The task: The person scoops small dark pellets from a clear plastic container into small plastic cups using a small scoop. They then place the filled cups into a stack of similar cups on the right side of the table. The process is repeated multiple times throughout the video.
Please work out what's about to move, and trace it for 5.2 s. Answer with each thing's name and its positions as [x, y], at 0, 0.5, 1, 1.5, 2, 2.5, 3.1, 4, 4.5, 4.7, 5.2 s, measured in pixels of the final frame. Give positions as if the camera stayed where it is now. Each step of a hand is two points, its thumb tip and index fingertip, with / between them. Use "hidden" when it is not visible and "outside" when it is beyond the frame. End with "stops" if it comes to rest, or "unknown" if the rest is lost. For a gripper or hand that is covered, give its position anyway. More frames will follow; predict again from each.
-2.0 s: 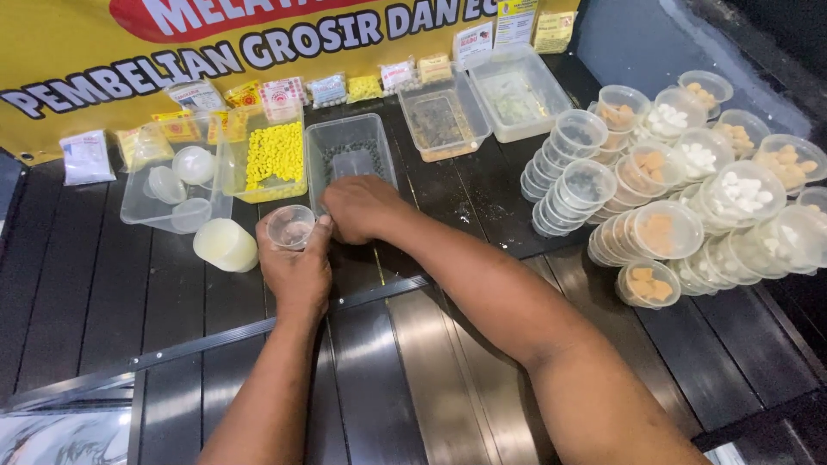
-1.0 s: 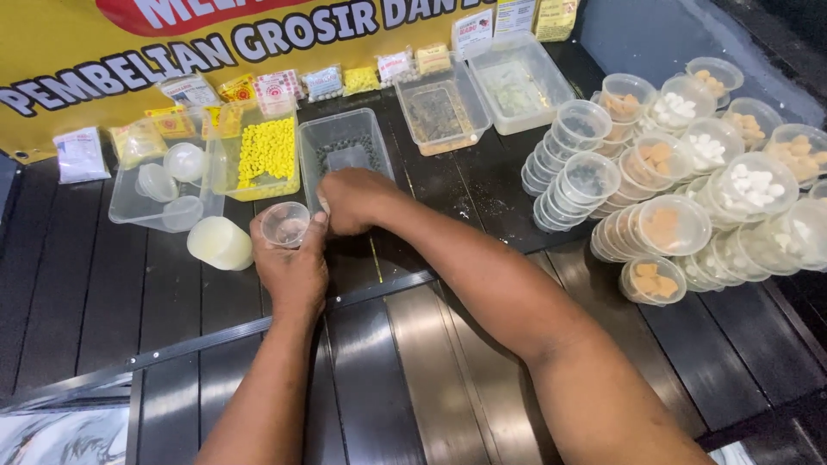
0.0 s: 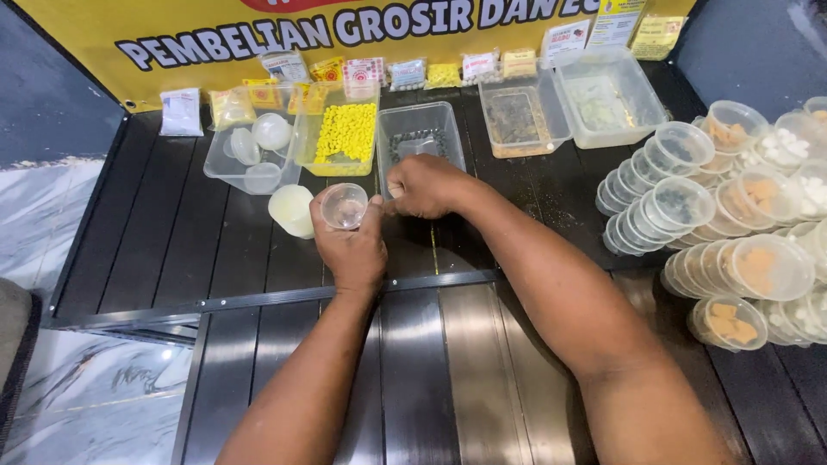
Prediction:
small clear plastic cup: [344, 208] [359, 205] [390, 221] [385, 217] [366, 206] [347, 206] [348, 206] [352, 206] [376, 220] [372, 205] [342, 202]
left hand: [379, 196]/[341, 187] [393, 199]/[359, 189] [423, 227]/[407, 203] [419, 222]/[404, 203] [399, 205]/[370, 190] [379, 195]/[343, 186] [380, 197]/[346, 187] [383, 198]/[350, 189] [409, 218]/[386, 196] [398, 209]/[371, 188] [371, 197]/[338, 185]
right hand: [391, 211]/[409, 204] [381, 156]/[407, 172] [340, 170]/[372, 191] [352, 159]/[368, 188] [382, 143]/[391, 152] [387, 199]/[396, 184] [406, 201]/[413, 215] [385, 191]/[401, 205] [330, 177]/[364, 195] [353, 162]/[369, 170] [405, 205]/[398, 145]

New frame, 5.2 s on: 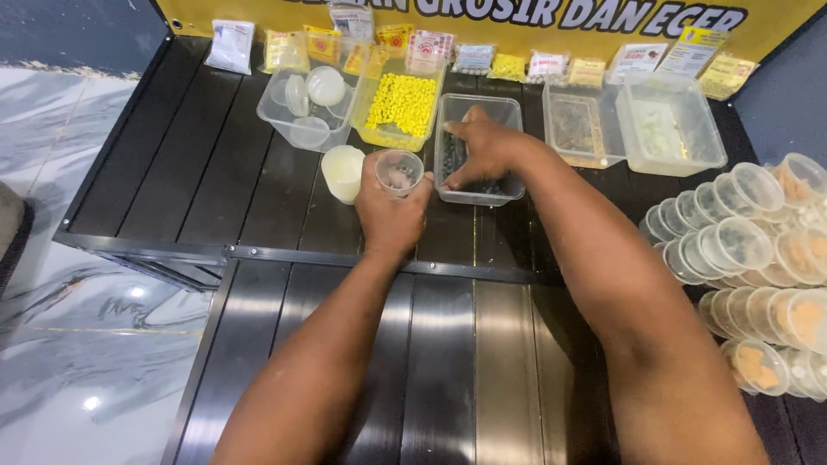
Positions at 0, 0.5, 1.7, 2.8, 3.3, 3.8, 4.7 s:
small clear plastic cup: [398, 173] [398, 172] [407, 175] [415, 176] [414, 173] [421, 176] hidden
left hand: [429, 175]/[397, 155] [430, 175]/[398, 157] [437, 180]/[407, 160] [446, 180]/[416, 155] [444, 179]/[414, 158] [446, 181]/[419, 161] [430, 196]/[419, 177]
right hand: [451, 190]/[453, 127] [445, 164]/[452, 133] [467, 157]/[475, 157] [457, 157]/[456, 144] [452, 167]/[458, 166] [436, 160]/[431, 154] [334, 103]/[331, 94]

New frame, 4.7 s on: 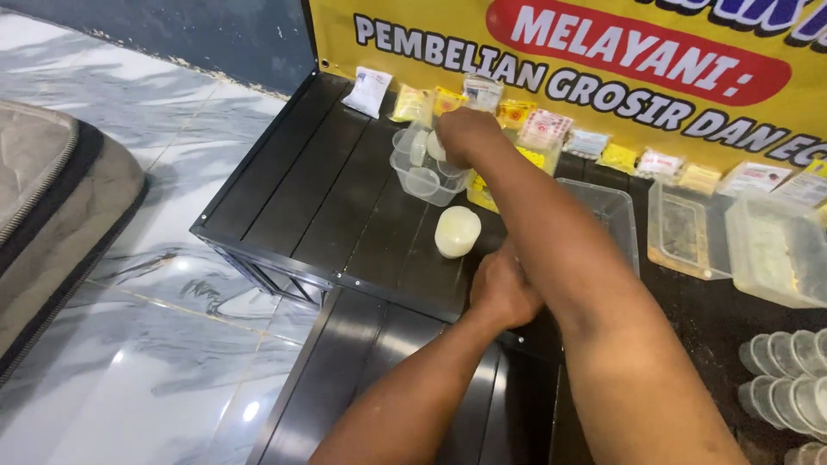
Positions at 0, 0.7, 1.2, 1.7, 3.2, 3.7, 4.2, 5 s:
round clear plastic lid: [437, 146] [557, 257] stops
left hand: [546, 276]/[532, 252] [576, 290]/[560, 258] [557, 281]/[553, 244] [542, 247]/[556, 245] [536, 239]/[529, 243] [536, 243]/[533, 244] stops
right hand: [450, 159]/[448, 150] [572, 245]/[571, 240] [571, 247]/[568, 248] [576, 251]/[573, 255] [563, 253]/[557, 243] stops

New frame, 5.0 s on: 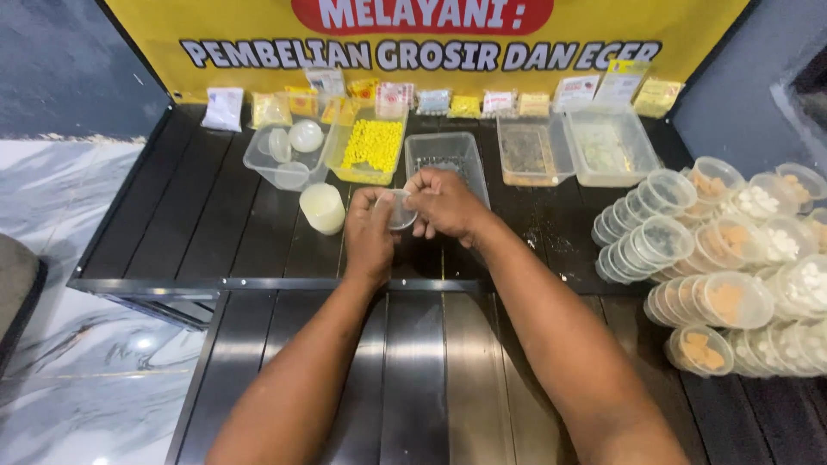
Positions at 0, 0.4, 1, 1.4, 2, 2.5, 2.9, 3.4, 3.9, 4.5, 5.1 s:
small clear plastic cup: [399, 211] [393, 211] [455, 264] [581, 293] [627, 311] [621, 312] stops
round clear plastic lid: [399, 208] [394, 207] [456, 260] [583, 289] [630, 307] [623, 310] stops
small clear plastic cup: hidden hidden hidden hidden hidden hidden hidden [314, 198] [348, 177] [376, 209] [378, 208]
left hand: [387, 196]/[388, 198] [385, 198]/[385, 196] [450, 230]/[463, 243] [462, 240]/[470, 242] [439, 228]/[444, 228] [388, 204]/[390, 212] [385, 212]/[382, 208] [380, 220]/[369, 212] [387, 204]/[375, 205] [409, 204]/[381, 195] [411, 204]/[384, 199]
right hand: [407, 201]/[404, 198] [402, 201]/[402, 191] [461, 285]/[469, 285] [584, 317]/[585, 321] [625, 336]/[632, 329] [478, 248]/[491, 237] [339, 223]/[328, 213] [328, 210]/[327, 207] [350, 202]/[366, 196] [433, 191]/[432, 173] [422, 198]/[418, 181]

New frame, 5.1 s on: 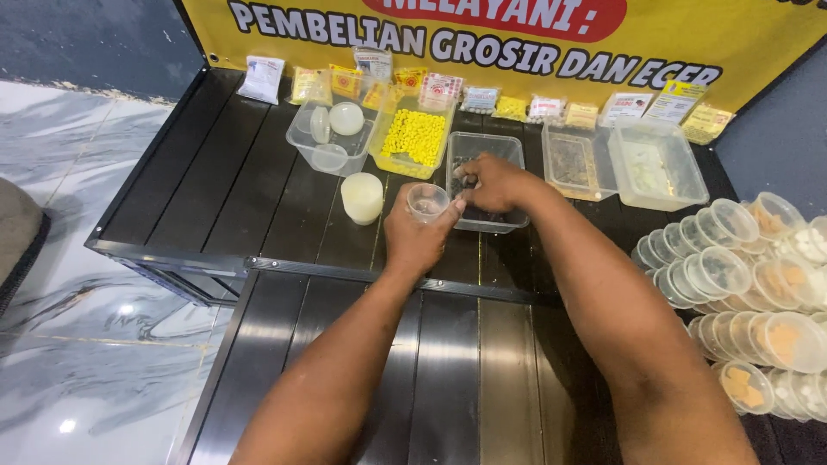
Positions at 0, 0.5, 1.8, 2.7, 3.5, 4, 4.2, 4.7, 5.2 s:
right hand: [464, 197]/[460, 179] [459, 212]/[457, 188] [468, 178]/[461, 168] [462, 176]/[455, 164] [458, 222]/[456, 200] [462, 209]/[460, 209] [462, 211]/[460, 206] [463, 186]/[466, 180] [446, 189]/[437, 183]

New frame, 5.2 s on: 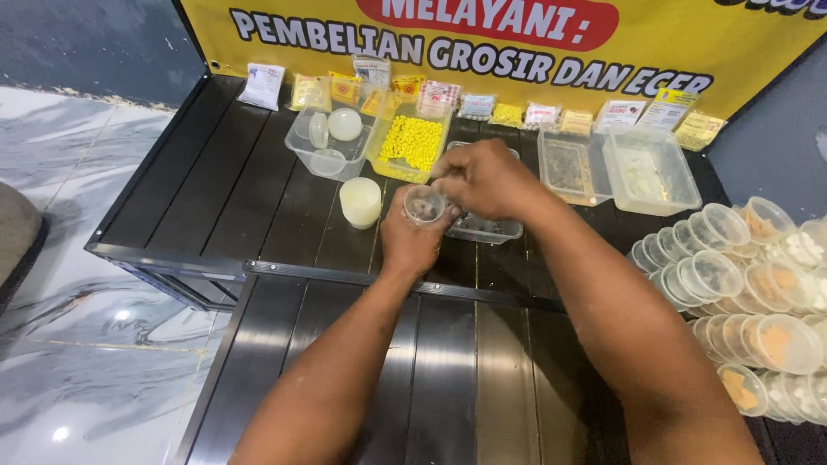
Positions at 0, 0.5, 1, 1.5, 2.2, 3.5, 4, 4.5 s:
right hand: [442, 192]/[434, 186] [468, 233]/[459, 205] [454, 224]/[454, 212] [455, 223]/[450, 219] [467, 213]/[462, 213] [439, 188]/[427, 179] [456, 224]/[456, 216] [458, 222]/[457, 222]

